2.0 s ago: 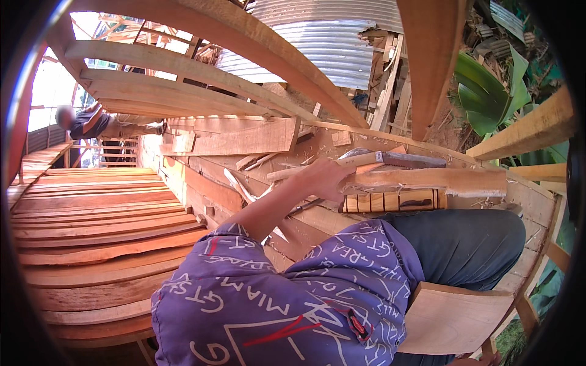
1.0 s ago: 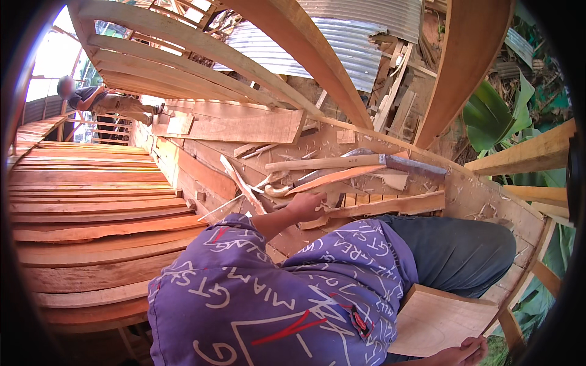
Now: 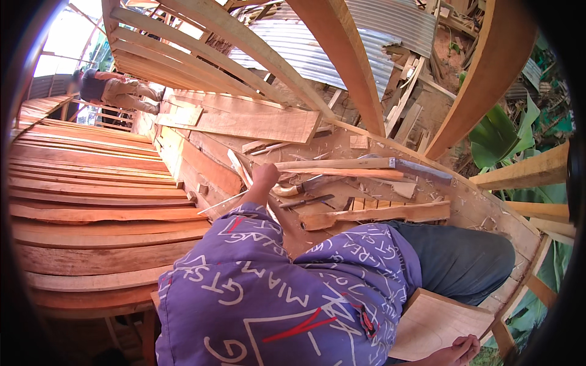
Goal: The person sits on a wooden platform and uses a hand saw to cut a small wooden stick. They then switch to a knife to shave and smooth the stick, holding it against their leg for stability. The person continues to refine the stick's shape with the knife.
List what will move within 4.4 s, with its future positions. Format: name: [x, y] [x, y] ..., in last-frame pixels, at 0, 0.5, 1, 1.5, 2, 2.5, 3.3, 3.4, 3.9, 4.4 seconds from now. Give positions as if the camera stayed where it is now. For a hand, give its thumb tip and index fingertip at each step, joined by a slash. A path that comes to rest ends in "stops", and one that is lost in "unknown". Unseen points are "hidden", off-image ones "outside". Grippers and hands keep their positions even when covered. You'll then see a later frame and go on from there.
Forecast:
machete with wooden handle: [322, 178] [328, 183] [334, 171] [326, 188] [302, 182] [275, 180] [385, 176] [444, 227] [476, 337] [482, 351]
thin orange wood strip: [341, 172] [340, 185] stops
left hand: [279, 174]/[273, 174] [297, 196]/[293, 186] [293, 191]/[292, 191] [282, 192]/[283, 191] [259, 187]/[261, 184] [233, 175]/[233, 175] [294, 170]/[295, 170] [348, 207]/[352, 204] [426, 322]/[441, 318] [397, 202]/[397, 188]
right hand: [476, 338]/[470, 342] [474, 338]/[468, 342] [475, 338]/[469, 341] [476, 336]/[471, 340] [472, 335]/[457, 340] [475, 332]/[462, 334] [462, 315]/[461, 315] [452, 312]/[452, 312] [446, 322]/[455, 308] [449, 326]/[454, 330]

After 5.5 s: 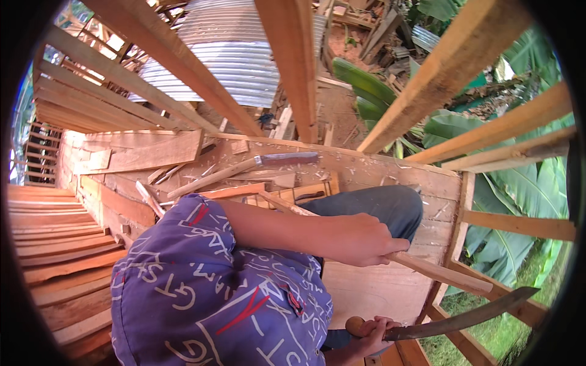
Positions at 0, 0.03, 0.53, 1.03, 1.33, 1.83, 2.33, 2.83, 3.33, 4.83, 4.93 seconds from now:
long rough wooden stick: [380, 250] [392, 257] [429, 306] [399, 301] [402, 300] [399, 279] [402, 249] [398, 257] stops
machete with wooden handle: [453, 323] [454, 325] [455, 359] outside [450, 363] [484, 310] [388, 245] [387, 264] [399, 262] [422, 285] [394, 270]
left hand: [386, 260]/[389, 245] [393, 266]/[397, 252] [412, 310]/[410, 301] [359, 261]/[381, 236] [330, 248]/[336, 237] [326, 245]/[333, 241] [328, 237]/[322, 224] [331, 241]/[325, 226] [330, 241]/[324, 227] stops
right hand: [382, 320]/[383, 325] [381, 322]/[382, 327] [401, 332]/[400, 334] [417, 336]/[417, 337] [427, 332]/[429, 333] [405, 317]/[410, 322] [365, 300]/[371, 317] [384, 314]/[388, 325] [378, 313]/[382, 329] [383, 321]/[383, 335] [373, 319]/[377, 330]

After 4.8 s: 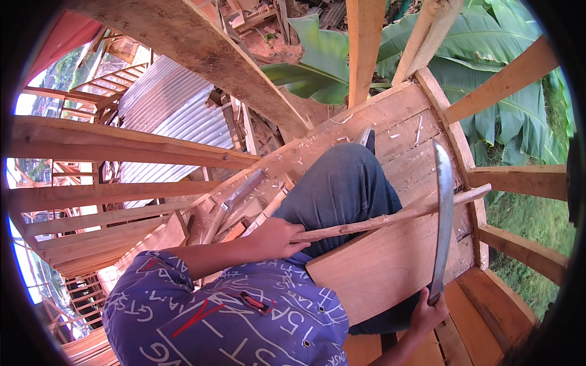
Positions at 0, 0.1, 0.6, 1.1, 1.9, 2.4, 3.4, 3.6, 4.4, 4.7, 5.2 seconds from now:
machete with wooden handle: [445, 224] [402, 228] [380, 226] [393, 226] [390, 228] [407, 227] [380, 235] [403, 227] [390, 231] [402, 231] [415, 234]
right hand: [419, 287]/[430, 300] [406, 290]/[418, 300] [410, 297]/[414, 296] [413, 297]/[418, 295] [411, 302]/[415, 302] [419, 300]/[422, 303] [411, 302]/[415, 305] [410, 303]/[413, 306] [414, 303]/[417, 307] [417, 303]/[420, 307] [424, 301]/[425, 306]

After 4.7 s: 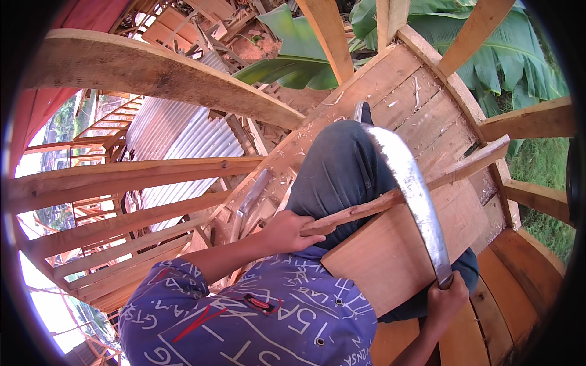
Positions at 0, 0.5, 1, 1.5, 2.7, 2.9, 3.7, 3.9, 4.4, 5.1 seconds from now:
machete with wooden handle: [420, 203] [436, 204] [413, 209] [398, 211] [415, 210] [434, 211] [435, 210] [416, 215] [439, 206] [411, 220]
right hand: [449, 280]/[452, 284] [456, 276]/[458, 282] [442, 282]/[445, 286] [437, 287]/[441, 289] [444, 288]/[446, 291] [447, 287]/[450, 290] [451, 285]/[453, 289] [449, 286]/[451, 290] [450, 287]/[454, 289] [438, 292]/[442, 297]

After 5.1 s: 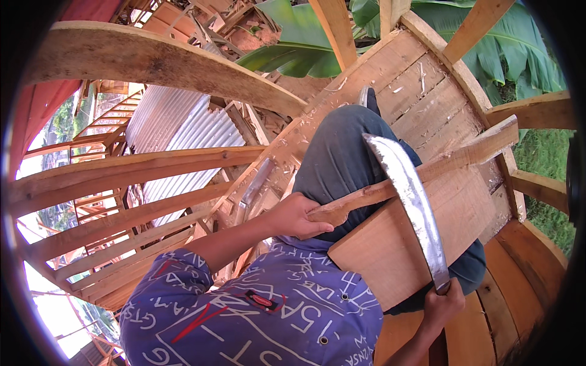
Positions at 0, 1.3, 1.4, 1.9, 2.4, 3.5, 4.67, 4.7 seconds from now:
machete with wooden handle: [418, 209] [419, 201] [410, 204] [405, 213] [461, 198] [453, 194] [408, 195] [407, 194]
left hand: [330, 231]/[317, 222] [330, 231]/[316, 222] [331, 231]/[317, 222] [332, 232]/[314, 223] [335, 231]/[316, 225] [329, 232]/[313, 222] [312, 204]/[300, 199] [312, 204]/[300, 199]
right hand: [446, 283]/[449, 289] [440, 283]/[443, 290] [441, 281]/[444, 288] [455, 279]/[458, 284] [462, 283]/[464, 285] [451, 278]/[452, 284] [439, 278]/[441, 283] [440, 278]/[442, 283]

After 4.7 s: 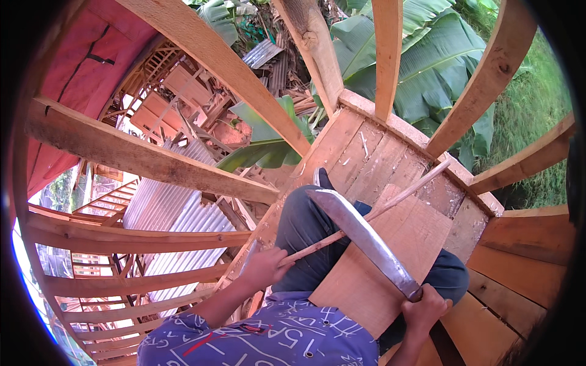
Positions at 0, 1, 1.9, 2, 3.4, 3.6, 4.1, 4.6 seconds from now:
long rough wooden stick: [368, 217] [372, 236] [363, 233] [363, 233] [356, 233] [360, 228] [358, 231] [357, 225]
machete with wooden handle: [367, 240] [364, 262] [396, 243] [380, 248] [471, 223] [375, 251] [397, 245] [399, 243]
right hand: [422, 296]/[425, 299] [416, 309]/[420, 310] [427, 302]/[431, 305] [422, 303]/[426, 306] [461, 298]/[464, 300] [427, 301]/[431, 306] [438, 294]/[441, 299] [432, 301]/[436, 304]

